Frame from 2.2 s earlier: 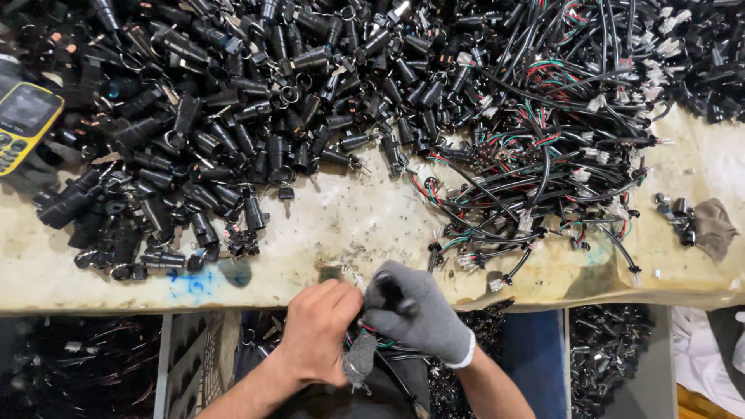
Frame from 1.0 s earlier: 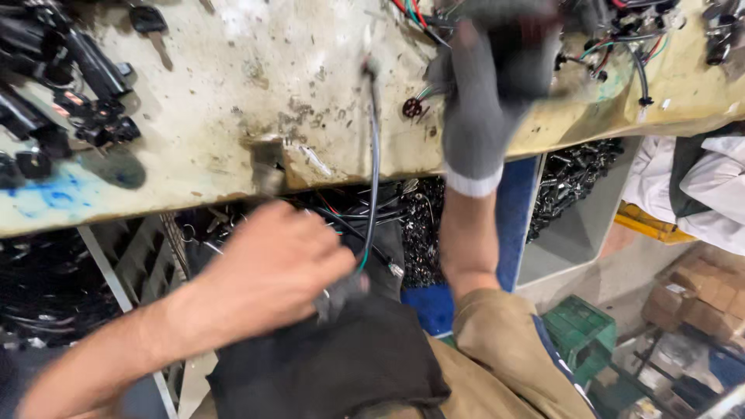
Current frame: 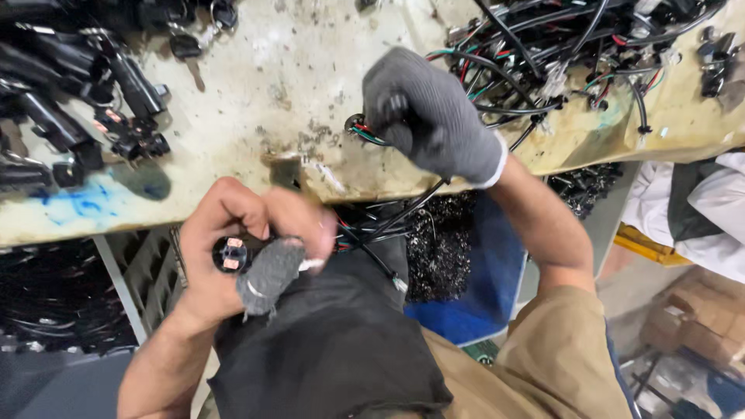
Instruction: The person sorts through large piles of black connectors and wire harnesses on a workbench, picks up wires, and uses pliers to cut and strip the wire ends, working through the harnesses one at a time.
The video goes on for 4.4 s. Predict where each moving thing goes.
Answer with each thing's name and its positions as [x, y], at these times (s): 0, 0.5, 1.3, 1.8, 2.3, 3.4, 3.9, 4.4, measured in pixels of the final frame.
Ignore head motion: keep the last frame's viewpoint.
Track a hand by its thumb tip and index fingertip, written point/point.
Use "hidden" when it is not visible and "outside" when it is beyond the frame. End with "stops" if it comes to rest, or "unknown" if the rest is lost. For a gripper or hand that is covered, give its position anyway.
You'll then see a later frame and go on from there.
black and red handled pliers: [398, 121] [359, 165] [363, 215] [493, 183] [519, 164] [419, 129] [437, 102] [429, 94]
black ignition switch barrel: [231, 254] [281, 239] [334, 219] [337, 228] [314, 196] hidden hidden hidden
black wire harness: [378, 134] [465, 98] [415, 137] [387, 149] [357, 99] hidden hidden hidden
left hand: [315, 257]/[270, 225] [299, 246]/[305, 231] [331, 240]/[317, 202] [329, 197]/[362, 210] [342, 195]/[339, 182] outside unknown
right hand: [386, 123]/[381, 114] [364, 142]/[354, 129] [342, 210]/[339, 191] [454, 185]/[448, 181] [473, 149]/[477, 140] [417, 105]/[420, 83] [432, 93]/[444, 68] [437, 93]/[442, 57]

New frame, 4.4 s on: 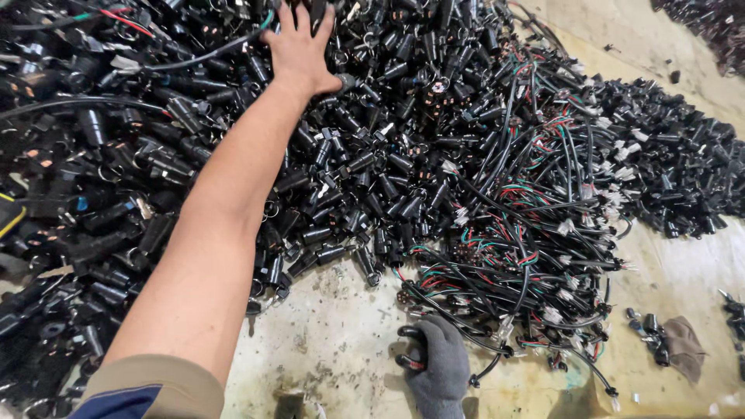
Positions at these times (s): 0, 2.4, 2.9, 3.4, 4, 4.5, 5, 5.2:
black and red handled pliers: [412, 348] [406, 342] [496, 400] [400, 328] [422, 366] outside [400, 409] outside
bunch of black ignition switch barrels: [309, 29] [305, 115] [339, 216] [383, 343] [274, 362] stops
black ignition switch barrel: hidden hidden hidden hidden [389, 319] outside outside outside
black wire harness: hidden hidden hidden hidden hidden [484, 407] outside [427, 409]
left hand: [352, 86]/outside [366, 136]/[357, 78] unknown
right hand: [419, 347]/[420, 323] [398, 330]/[407, 310] [479, 372]/[482, 367] [403, 321]/[398, 308] [421, 374]/[410, 362] outside/[494, 415] outside/[367, 415] outside

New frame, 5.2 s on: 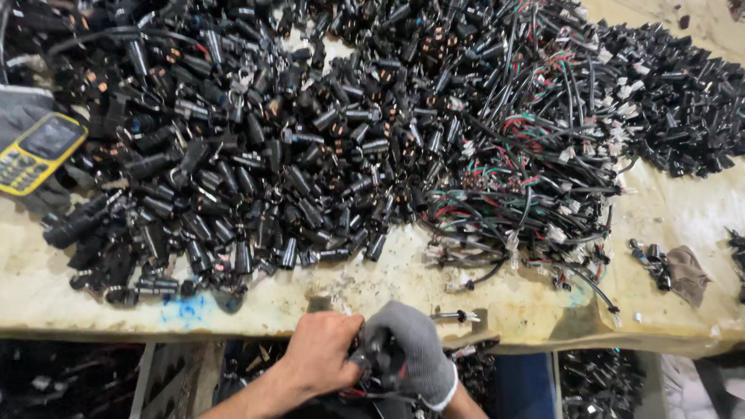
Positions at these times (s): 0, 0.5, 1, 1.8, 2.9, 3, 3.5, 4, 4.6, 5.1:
black and red handled pliers: [384, 358] [464, 307] [482, 276] [434, 235] [510, 276] [512, 266] [388, 320] [374, 369] [430, 337] [472, 288]
black ignition switch barrel: [356, 353] [364, 350] [357, 407] hidden hidden hidden hidden hidden hidden hidden
black wire harness: [440, 317] [379, 324] [408, 341] hidden hidden hidden hidden hidden hidden hidden
black ignition switch barrel: hidden hidden hidden hidden [333, 348] [336, 353] [326, 361] [337, 374] [339, 392] outside
black wire harness: hidden hidden hidden hidden [458, 243] [458, 248] [446, 280] [413, 311] [393, 306] [387, 387]
left hand: [359, 356]/[353, 336] [356, 335]/[378, 354] [338, 401]/[355, 380] outside/[334, 401] [370, 350]/[347, 334] [365, 372]/[354, 355] [334, 390]/[339, 363] [349, 396]/[331, 364] [332, 370]/[344, 402] outside
right hand: [369, 340]/[373, 328] [438, 310]/[437, 310] [452, 257]/[458, 250] [437, 238]/[440, 221] [476, 246]/[496, 244] [473, 251]/[486, 245] [402, 311]/[391, 297] [353, 370]/[352, 355] [378, 351]/[384, 337] [462, 270]/[464, 265]

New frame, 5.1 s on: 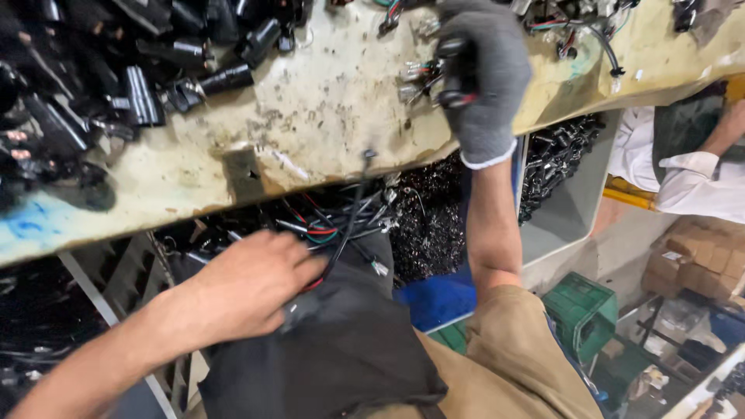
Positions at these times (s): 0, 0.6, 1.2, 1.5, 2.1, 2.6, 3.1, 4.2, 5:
black and red handled pliers: [454, 73] [508, 58] [333, 150] [359, 201] [429, 138] [452, 54] [410, 134] [399, 112] [480, 92]
black ignition switch barrel: [300, 291] [275, 272] hidden hidden hidden hidden hidden hidden hidden
black ignition switch barrel: [223, 81] [230, 80] [266, 220] [285, 228] [308, 249] [297, 288] hidden hidden hidden
black wire harness: hidden hidden [404, 26] [305, 102] [327, 129] [346, 226] [342, 222] hidden hidden
black ignition switch barrel: hidden hidden hidden hidden hidden hidden hidden [280, 226] [110, 147]
black wire harness: hidden hidden hidden hidden hidden hidden [374, 97] [366, 133] [431, 49]
left hand: [280, 303]/[320, 266] [223, 114]/[222, 61] [278, 236]/[286, 217] [311, 249]/[277, 213] [309, 235]/[333, 234] [288, 292]/[311, 248] [237, 109]/[248, 40] [297, 231]/[302, 218] [153, 176]/[98, 154]
right hand: [439, 44]/[443, 34] [467, 12]/outside [344, 114]/[334, 108] [318, 196]/[315, 187] [362, 171]/[359, 166] [430, 31]/[436, 23] [419, 108]/[412, 103] [364, 133]/[360, 117] [406, 53]/[424, 57]

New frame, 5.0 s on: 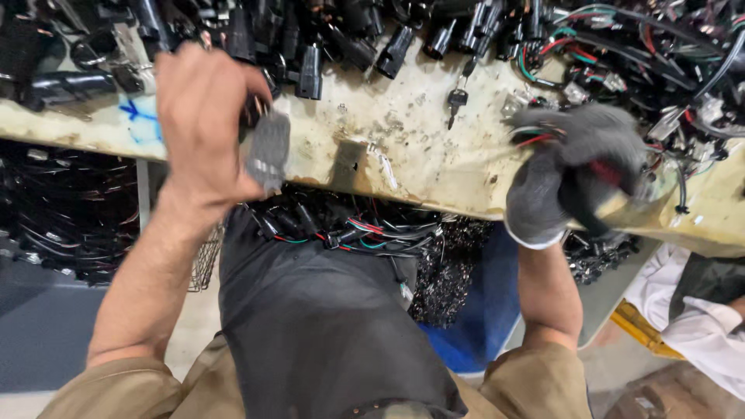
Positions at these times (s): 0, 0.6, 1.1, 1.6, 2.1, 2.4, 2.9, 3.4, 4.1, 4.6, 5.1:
black and red handled pliers: [591, 192] [505, 209] [446, 315] [498, 206] [520, 167] [598, 112] [522, 80] [584, 124] [527, 107] [551, 130] [552, 112]
black ignition switch barrel: [254, 107] [387, 215] [378, 231] [373, 255] [365, 253] stops
black wire harness: [547, 134] [438, 201] [485, 181] [434, 158] [444, 236] stops
black ignition switch barrel: hidden hidden hidden [389, 56] [389, 56] [389, 56] [398, 64] [325, 186] [348, 230] [340, 238] [337, 224]
left hand: [291, 148]/[250, 111] [396, 249]/[392, 206] [389, 234]/[386, 216] [395, 247]/[392, 256] [274, 118]/[294, 84] [255, 11]/outside [367, 102]/[376, 73] [353, 212]/[351, 191] [366, 249]/[358, 234] [352, 255]/[350, 239] [341, 242]/[341, 232]
right hand: [537, 133]/[552, 143] [426, 176]/[426, 171] [409, 239]/[416, 235] [441, 212]/[447, 201] [525, 139]/[525, 134] [583, 83]/[589, 75] [514, 93]/[541, 50] [568, 89]/[595, 80] [518, 97]/[530, 77] [555, 106]/[572, 93] [552, 90]/[559, 83]

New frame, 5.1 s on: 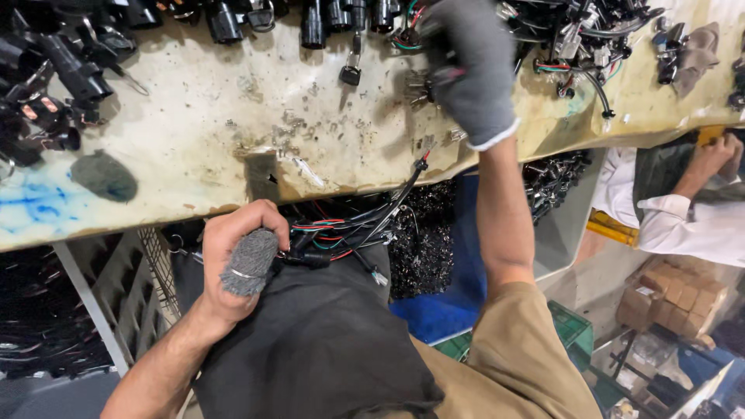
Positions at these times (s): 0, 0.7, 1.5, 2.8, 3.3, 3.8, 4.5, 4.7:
black and red handled pliers: [442, 58] [412, 198] [426, 199] [471, 80] [466, 65] [421, 82] [438, 71] [439, 85]
black ignition switch barrel: [268, 239] [274, 229] [331, 230] [270, 324] hidden hidden hidden hidden
black wire harness: [425, 29] [463, 90] [379, 200] [377, 206] [347, 249] stops
black ignition switch barrel: hidden hidden hidden hidden [346, 19] [346, 11] [337, 33] [323, 52]
left hand: [272, 255]/[276, 244] [286, 234]/[291, 230] [348, 249]/[315, 214] [283, 354]/[270, 313] [277, 315]/[345, 261] [314, 50]/[321, 33] [335, 20]/[356, 4] [323, 32]/[342, 17]
right hand: [435, 35]/[436, 27] [411, 145]/[407, 129] [348, 216]/[374, 207] [464, 71]/[486, 58] [461, 57]/[465, 36] [443, 66]/[443, 52] [431, 64]/[434, 26] [444, 60]/[443, 33]

